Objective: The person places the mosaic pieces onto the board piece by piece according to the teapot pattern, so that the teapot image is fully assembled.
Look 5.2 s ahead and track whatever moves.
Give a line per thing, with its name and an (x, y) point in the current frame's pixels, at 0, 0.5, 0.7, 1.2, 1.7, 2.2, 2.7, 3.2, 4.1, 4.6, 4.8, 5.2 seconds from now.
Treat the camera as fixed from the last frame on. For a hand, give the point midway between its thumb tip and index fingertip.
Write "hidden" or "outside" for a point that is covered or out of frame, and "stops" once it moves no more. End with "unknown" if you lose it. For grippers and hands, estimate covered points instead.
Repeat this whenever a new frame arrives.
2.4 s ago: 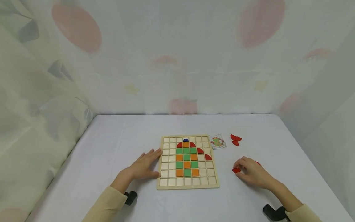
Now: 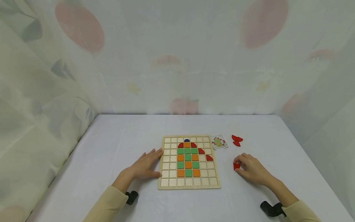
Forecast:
red quarter-circle mosaic piece: (237, 166) (227, 165) (222, 163) (213, 163) (211, 164) stops
right hand: (232, 169) (222, 166) (217, 166) (208, 166) (205, 166) (205, 166) (213, 164) (233, 164) (254, 168) (252, 167) stops

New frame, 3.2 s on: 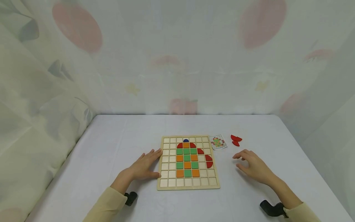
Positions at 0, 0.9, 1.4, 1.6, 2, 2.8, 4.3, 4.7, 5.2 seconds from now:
red quarter-circle mosaic piece: (257, 165) (257, 165) (255, 164) (253, 164) (253, 164) (251, 164) (220, 167) (211, 169) (203, 172)
right hand: (232, 164) (254, 167) (251, 166) (250, 167) (250, 167) (248, 167) (216, 168) (206, 171) (199, 174)

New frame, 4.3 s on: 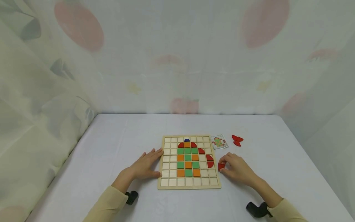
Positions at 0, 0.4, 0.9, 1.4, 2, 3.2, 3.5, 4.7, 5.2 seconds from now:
red quarter-circle mosaic piece: (221, 166) (212, 169) (204, 172) stops
red quarter-circle mosaic piece: (237, 144) (237, 144) (237, 144) (237, 144) (237, 144) (237, 143) (237, 143) (234, 142) (214, 145)
right hand: (217, 168) (207, 171) (200, 174) (200, 174) (205, 167) (235, 144) (235, 145) (231, 144) (210, 148)

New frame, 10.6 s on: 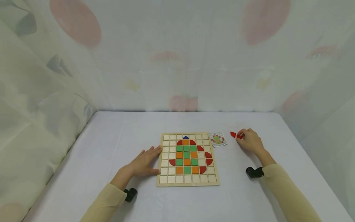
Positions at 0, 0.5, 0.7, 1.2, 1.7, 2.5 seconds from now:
red quarter-circle mosaic piece: (240, 136) (240, 139) (240, 138) (240, 139) (239, 138) (221, 137)
right hand: (235, 138) (236, 141) (236, 139) (236, 139) (235, 139) (215, 138)

